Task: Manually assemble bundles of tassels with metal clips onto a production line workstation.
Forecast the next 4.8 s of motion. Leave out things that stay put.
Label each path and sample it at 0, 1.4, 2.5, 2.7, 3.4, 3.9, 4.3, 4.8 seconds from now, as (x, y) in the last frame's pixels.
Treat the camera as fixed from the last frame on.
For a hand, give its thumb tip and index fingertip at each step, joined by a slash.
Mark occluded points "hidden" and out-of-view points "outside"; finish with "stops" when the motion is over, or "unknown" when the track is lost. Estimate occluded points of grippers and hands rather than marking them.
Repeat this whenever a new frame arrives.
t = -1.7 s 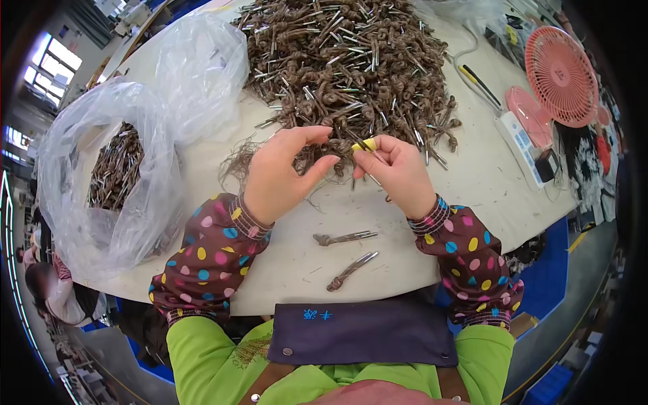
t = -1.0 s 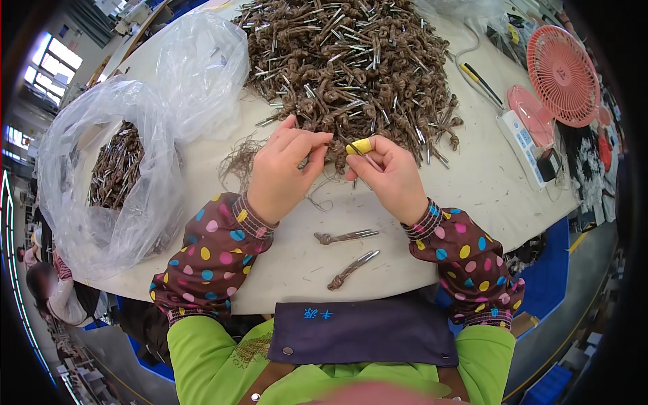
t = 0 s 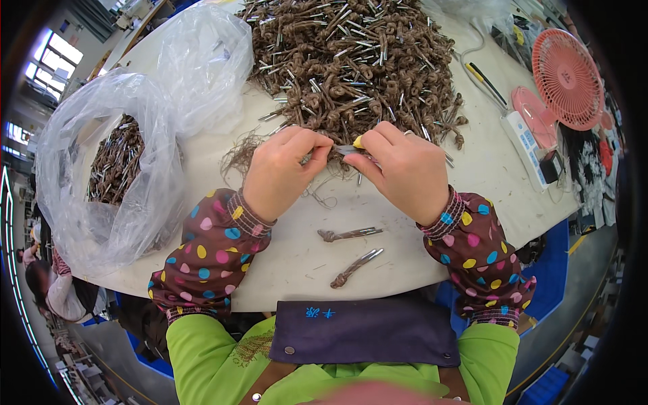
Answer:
pink-handled thread snips: (356, 152) (390, 150) (383, 154) (381, 154) (395, 146) (403, 140) (374, 143) (398, 120)
brown knotted tassel with metal tips: (326, 157) (352, 154) (353, 158) (354, 159) (355, 151) (357, 157) (356, 162) (347, 127)
left hand: (322, 150)/(324, 142) (298, 137)/(301, 113) (344, 173)/(343, 162) (338, 167)/(341, 162) (325, 148)/(327, 150) (337, 170)/(337, 159) (341, 173)/(338, 158) (324, 144)/(335, 148)
right hand: (354, 160)/(373, 151) (371, 157)/(373, 151) (362, 165)/(363, 156) (363, 163)/(366, 151) (374, 160)/(374, 144) (374, 149)/(380, 122) (360, 147)/(365, 126) (378, 129)/(387, 101)

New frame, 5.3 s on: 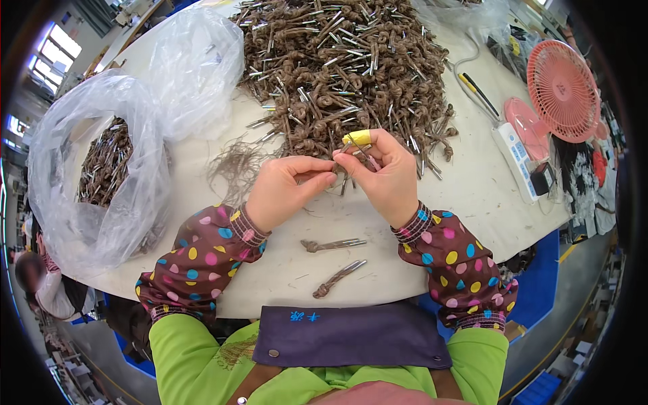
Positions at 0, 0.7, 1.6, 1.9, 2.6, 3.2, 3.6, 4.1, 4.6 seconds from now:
pink-handled thread snips: (367, 156) (367, 142) (364, 151) (364, 159) (350, 181) (348, 184) (373, 144) (376, 144) (371, 149)
brown knotted tassel with metal tips: (342, 157) (334, 163) (336, 176) (328, 168) (320, 162) (321, 164) (329, 169) (347, 174) (343, 177)
left hand: (331, 178)/(332, 167) (324, 169)/(324, 168) (326, 181)/(328, 181) (321, 172)/(323, 176) (316, 168)/(315, 168) (318, 171)/(316, 171) (325, 178)/(321, 178) (282, 135)/(284, 127) (318, 186)/(323, 179)
right hand: (341, 157)/(347, 142) (342, 151)/(348, 141) (341, 163)/(340, 147) (349, 161)/(350, 135) (336, 182)/(353, 179) (335, 186)/(350, 182) (348, 154)/(356, 141) (354, 161)/(354, 145) (349, 163)/(351, 149)

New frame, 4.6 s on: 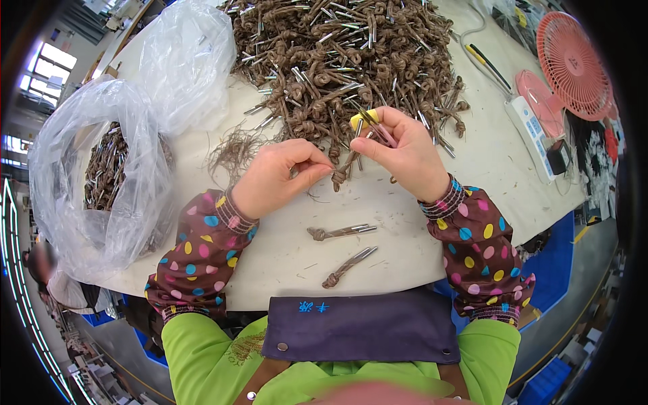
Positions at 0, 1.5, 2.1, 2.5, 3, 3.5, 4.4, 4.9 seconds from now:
pink-handled thread snips: (377, 128) (385, 140) (355, 166) (379, 136) (383, 127) (369, 135) (373, 142) (382, 119)
brown knotted tassel with metal tips: (348, 159) (317, 142) (325, 147) (328, 150) (356, 155) (348, 177) (328, 234) (328, 234)
brown knotted tassel with metal tips: hidden hidden hidden hidden hidden hidden (321, 154) (304, 119)
left hand: (322, 170)/(327, 162) (313, 149)/(315, 149) (321, 158)/(319, 154) (323, 161)/(320, 157) (266, 160)/(262, 154) (280, 187)/(277, 179) (301, 137)/(309, 138) (272, 122)/(278, 118)
right hand: (353, 144)/(355, 128) (363, 133)/(373, 120) (342, 168)/(360, 163) (349, 149)/(360, 139) (359, 138)/(361, 124) (348, 155)/(352, 140) (355, 155)/(349, 119) (361, 126)/(364, 94)

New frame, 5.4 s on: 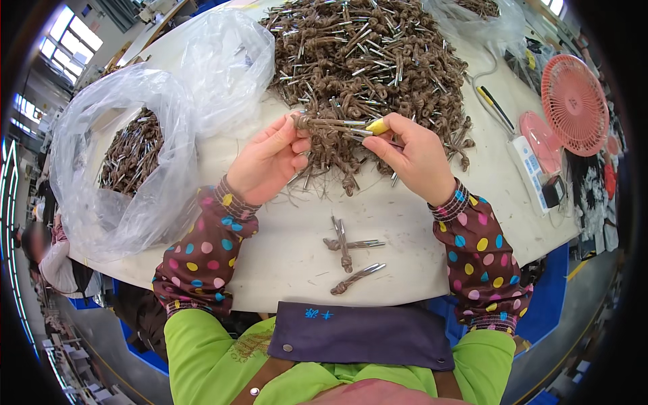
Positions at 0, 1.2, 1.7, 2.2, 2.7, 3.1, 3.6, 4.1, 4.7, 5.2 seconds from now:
pink-handled thread snips: (385, 141) (396, 139) (385, 162) (377, 160) (380, 167) (378, 163) (371, 162) (385, 154) (366, 158) (385, 151)
brown knotted tassel with metal tips: (328, 125) (349, 143) (355, 158) (351, 163) (351, 160) (355, 158) (350, 161) (350, 161) (349, 168) (349, 161)
left hand: (287, 123)/(303, 114) (317, 134)/(327, 134) (344, 174)/(343, 139) (333, 158)/(335, 151) (331, 160)/(332, 150) (333, 158)/(339, 144) (332, 157)/(332, 151) (331, 151)/(331, 148) (335, 156)/(334, 152) (334, 152)/(334, 151)
right hand: (365, 142)/(376, 137) (368, 142)/(369, 114) (369, 166)/(370, 155) (363, 168)/(359, 166) (362, 169)/(366, 157) (366, 166)/(373, 153) (357, 169)/(358, 160) (364, 160)/(381, 142) (363, 167)/(379, 163) (364, 163)/(379, 147)

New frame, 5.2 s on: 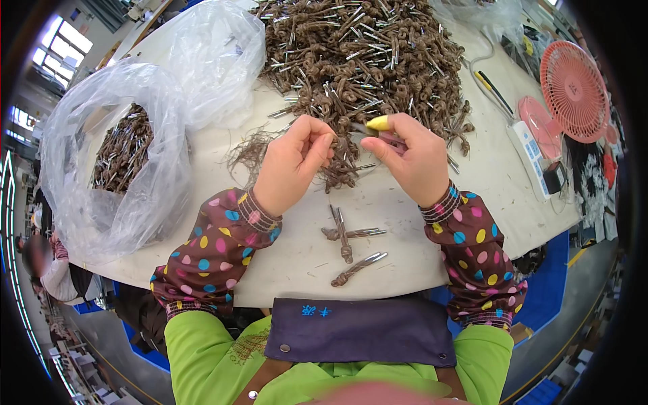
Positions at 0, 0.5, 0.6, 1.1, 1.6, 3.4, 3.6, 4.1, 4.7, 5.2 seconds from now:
pink-handled thread snips: (381, 137) (379, 142) (376, 145) (366, 147) (371, 155) (386, 150) (388, 146) (405, 139) (367, 164) (365, 163)
brown knotted tassel with metal tips: (343, 148) (351, 139) (350, 143) (343, 156) (351, 170) (354, 161) (354, 159) (339, 143) (335, 141) (333, 140)
left hand: (328, 139)/(328, 138) (331, 142)/(332, 115) (332, 146)/(341, 124) (329, 141)/(328, 137) (326, 140)/(324, 137) (334, 168)/(332, 168) (336, 165)/(334, 164) (328, 152)/(333, 153) stops
right hand: (360, 149)/(374, 132) (362, 147)/(363, 139) (361, 151)/(363, 144) (352, 155)/(353, 155) (356, 158)/(372, 148) (364, 161)/(365, 145) (366, 157)/(365, 140) (381, 130)/(384, 127) (352, 165)/(370, 162) (351, 166)/(370, 161)

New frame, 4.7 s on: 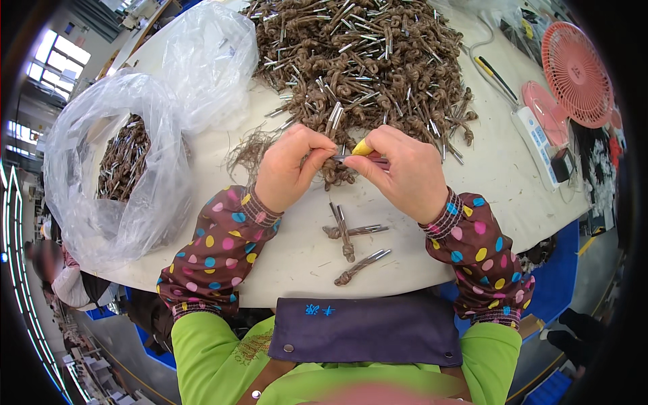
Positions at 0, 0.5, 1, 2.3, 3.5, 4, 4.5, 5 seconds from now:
pink-handled thread snips: (364, 159) (362, 158) (372, 126) (391, 121) (387, 126) (369, 157) (367, 160) (381, 126)
brown knotted tassel with metal tips: (331, 137) (329, 136) (343, 146) (359, 146) (356, 156) (339, 140) (342, 140) (354, 155)
left hand: (326, 152)/(328, 147) (326, 151)/(328, 146) (333, 158)/(336, 154) (325, 141)/(329, 141) (341, 158)/(345, 162) (327, 144)/(327, 143) (333, 151)/(331, 150) (340, 155)/(343, 158)
right hand: (349, 162)/(368, 157) (348, 163)/(367, 156) (356, 127)/(360, 123) (370, 136)/(368, 121) (365, 140)/(358, 119) (355, 162)/(374, 154) (354, 166)/(379, 159) (361, 141)/(362, 127)

